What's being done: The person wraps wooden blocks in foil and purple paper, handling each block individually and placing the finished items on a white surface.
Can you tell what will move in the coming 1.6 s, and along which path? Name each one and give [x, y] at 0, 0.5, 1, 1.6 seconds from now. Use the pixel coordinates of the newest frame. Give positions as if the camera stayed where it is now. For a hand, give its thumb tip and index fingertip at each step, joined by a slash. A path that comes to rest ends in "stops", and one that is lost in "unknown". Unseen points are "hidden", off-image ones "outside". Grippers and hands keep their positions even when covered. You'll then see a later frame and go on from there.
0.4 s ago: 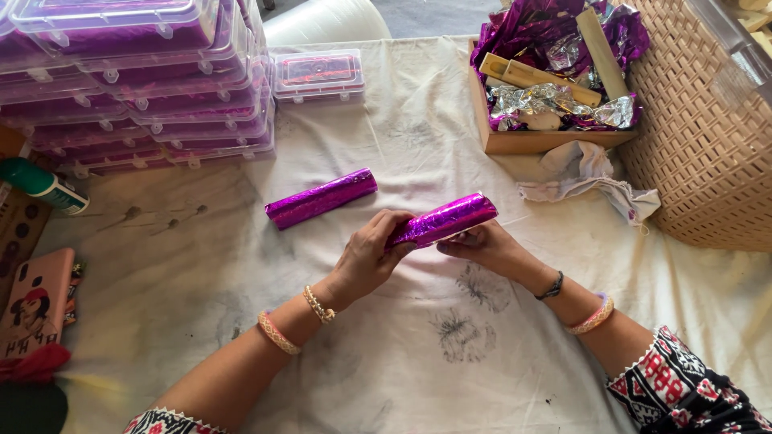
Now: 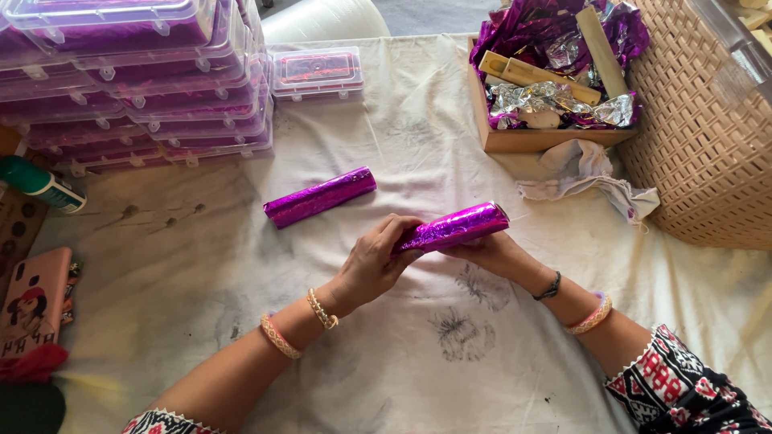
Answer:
purple foil-wrapped block: [451, 228] [460, 241] [466, 249] [466, 249]
left hand: [422, 251]/[420, 223] [427, 262]/[429, 233] [431, 271]/[435, 240] [431, 271]/[435, 241]

